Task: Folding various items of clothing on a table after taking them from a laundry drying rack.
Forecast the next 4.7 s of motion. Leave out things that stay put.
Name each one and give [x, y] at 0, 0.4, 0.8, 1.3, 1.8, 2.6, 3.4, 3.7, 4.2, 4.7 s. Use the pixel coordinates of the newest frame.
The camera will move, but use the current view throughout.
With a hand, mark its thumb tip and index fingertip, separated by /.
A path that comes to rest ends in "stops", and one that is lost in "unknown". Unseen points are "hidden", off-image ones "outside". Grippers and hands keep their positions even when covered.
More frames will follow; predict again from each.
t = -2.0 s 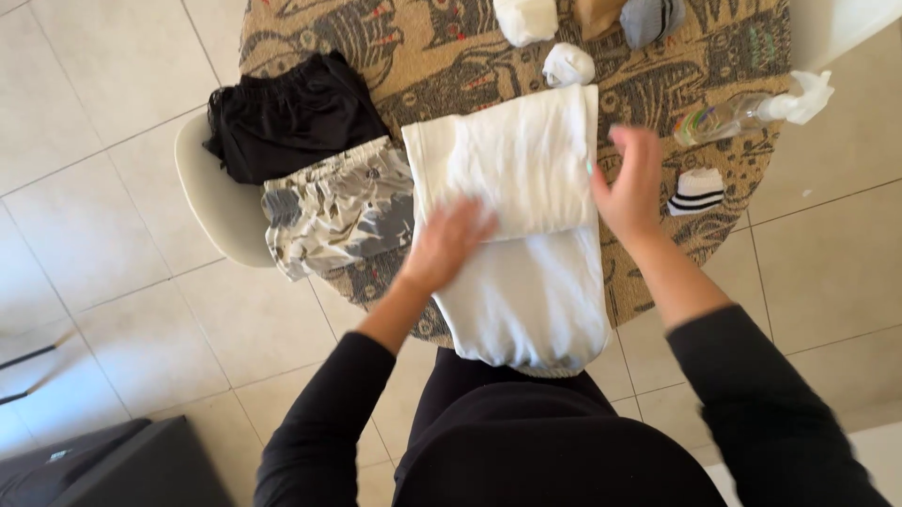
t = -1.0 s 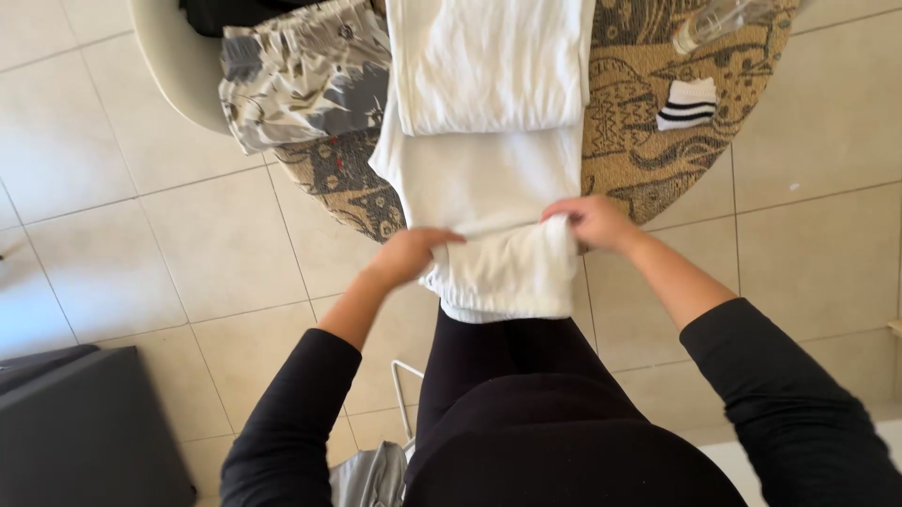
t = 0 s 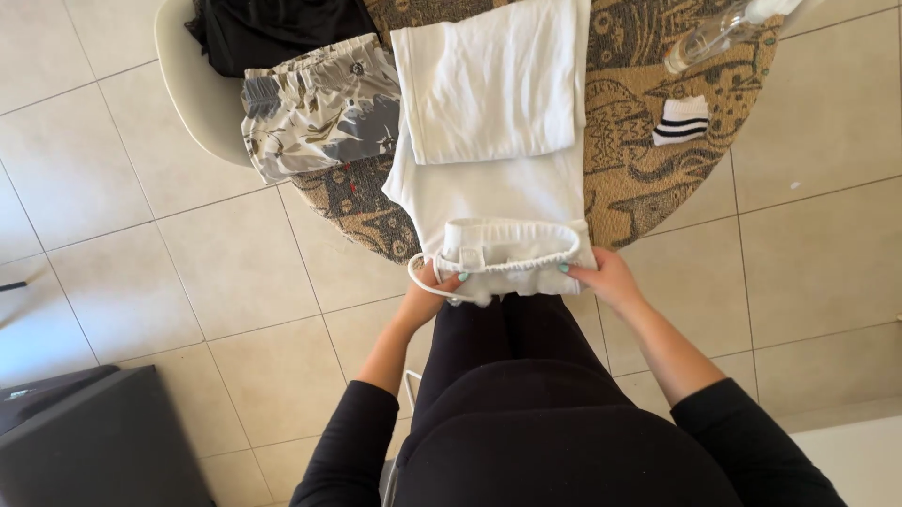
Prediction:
white drawstring sweatpants: [493, 152] [493, 145] [497, 142] [499, 62] [487, 37] [509, 64] outside outside stops
left hand: [461, 274]/[454, 256] [447, 247]/[423, 230] [455, 273]/[480, 247] [401, 7]/outside [398, 22]/[387, 0] [449, 81]/[446, 50] [487, 63]/[488, 12] [511, 128]/[510, 76] [655, 314]/[686, 314] outside
right hand: [568, 267]/[568, 256] [563, 234]/[588, 209] [564, 262]/[543, 237] [589, 10]/outside outside [581, 50]/[567, 75] [485, 58]/[473, 67] [544, 89]/[502, 93] [703, 336]/[681, 315] outside

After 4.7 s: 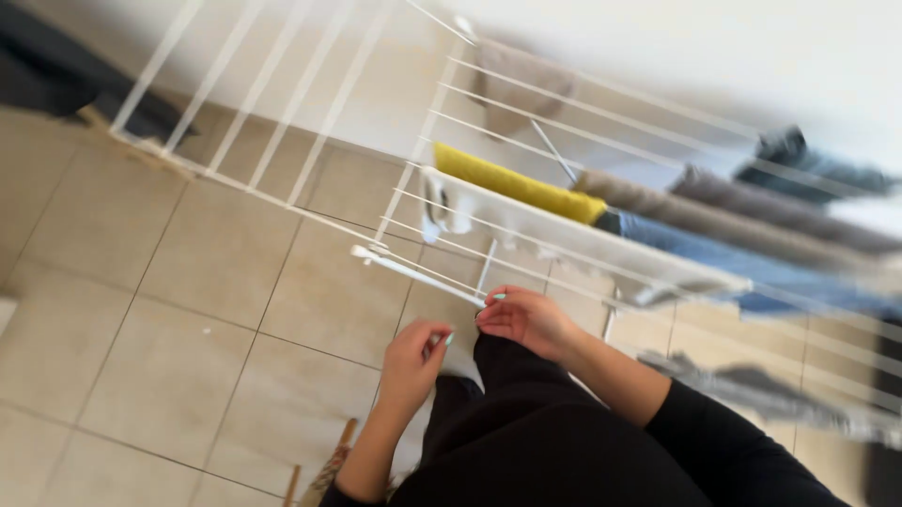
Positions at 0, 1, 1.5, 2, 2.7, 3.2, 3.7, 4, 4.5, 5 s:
cream sweatshirt: [571, 242] [654, 140] [596, 156] [548, 104] [325, 457] outside outside outside outside outside
left hand: [442, 344]/[444, 334] [634, 130]/[636, 127] [622, 167]/[623, 161] [485, 134]/[482, 104] outside outside outside outside outside outside
right hand: [505, 295]/[492, 298] [804, 157]/[809, 157] [682, 193]/[679, 196] [606, 117]/[584, 97] [331, 334]/[279, 336] outside outside outside outside outside

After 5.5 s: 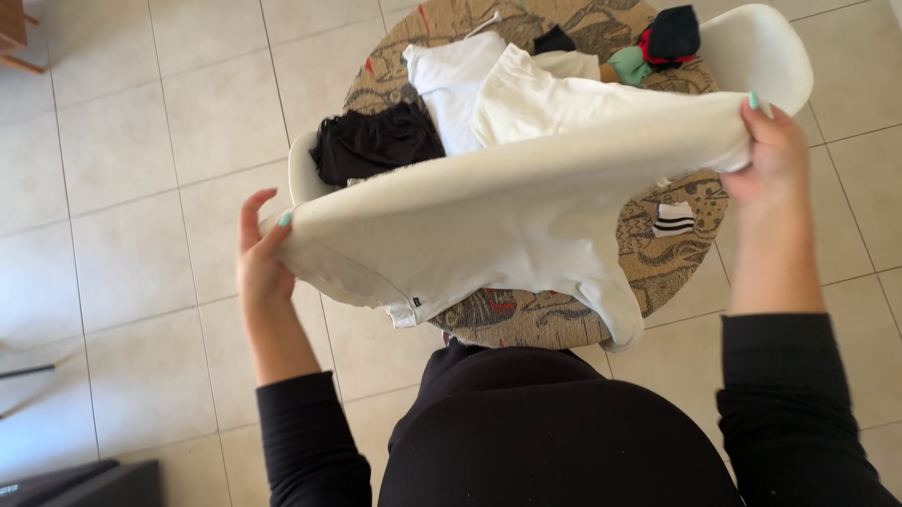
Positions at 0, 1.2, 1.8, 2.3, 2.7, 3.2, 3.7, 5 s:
cream sweatshirt: [507, 204] hidden [496, 189] [515, 219] [524, 253] [530, 235] [542, 212] [525, 238]

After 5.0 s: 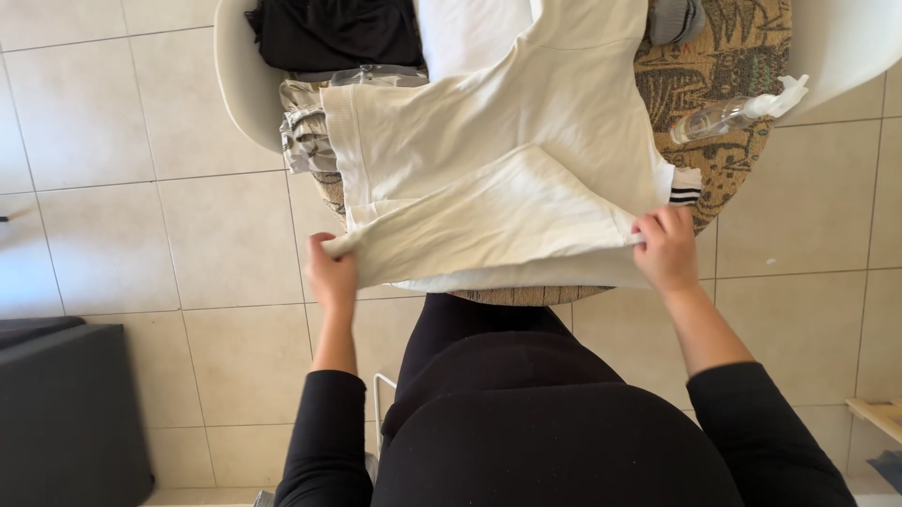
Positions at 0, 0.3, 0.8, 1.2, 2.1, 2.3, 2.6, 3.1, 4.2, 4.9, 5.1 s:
cream sweatshirt: [507, 162] [506, 177] [506, 173] [517, 145] [546, 112] [530, 179] [505, 211] [509, 242] [505, 260] [496, 253] [495, 254]
left hand: [345, 256]/[331, 234] [323, 258]/[315, 243] [388, 263]/[391, 238] [404, 237]/[411, 208] [360, 127]/[363, 120] [361, 199]/[366, 196] [361, 236]/[367, 225] [518, 261]/[522, 245] [374, 271]/[378, 258] [353, 261]/[323, 255] [358, 269]/[361, 268]
right hand: [641, 236]/[633, 233] [616, 277]/[609, 275] [568, 230]/[572, 206] [566, 157]/[569, 150] [725, 67]/[735, 65] [713, 217]/[715, 208] [654, 260]/[647, 245] [610, 184]/[617, 171] [504, 257]/[512, 241] [554, 232]/[550, 218] [482, 272]/[480, 263]

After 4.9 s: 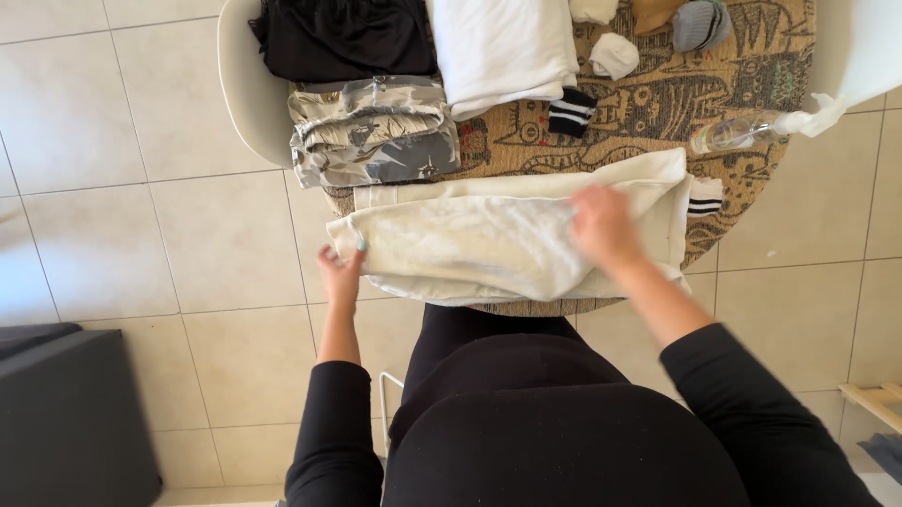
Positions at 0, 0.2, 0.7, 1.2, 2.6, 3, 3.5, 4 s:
cream sweatshirt: [519, 237] [512, 240] [507, 250] [557, 247] [623, 234] [667, 199] outside outside
left hand: [362, 249]/[330, 243] [368, 257]/[370, 257] [423, 272]/[406, 251] [444, 270]/[445, 256] [557, 214]/[540, 206] [618, 215]/[605, 166] [509, 66]/outside [476, 3]/outside
right hand: [583, 212]/[579, 197] [504, 257]/[503, 247] [488, 244]/[481, 241] [519, 248]/[523, 228] [635, 225]/[620, 218] [650, 197]/[614, 178] outside outside

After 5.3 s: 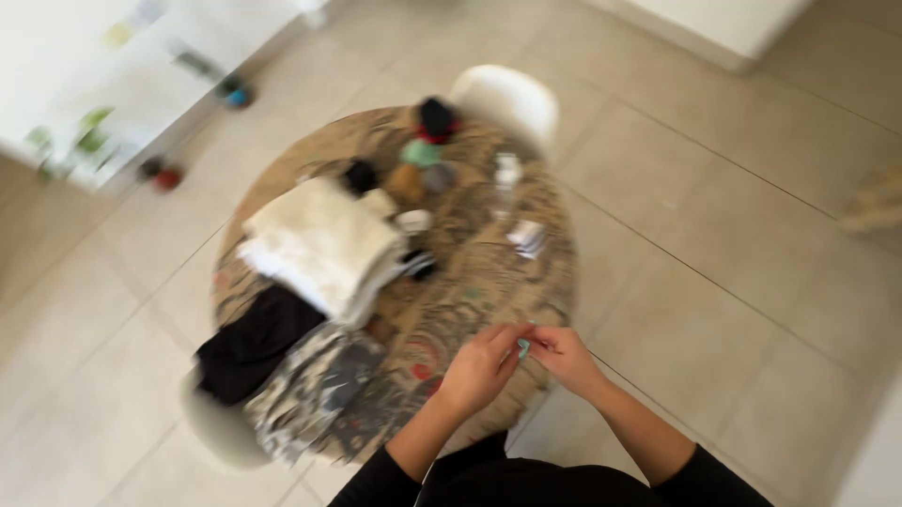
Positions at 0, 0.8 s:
left hand: [518, 358]/[526, 331] outside
right hand: [527, 351]/[516, 345] outside

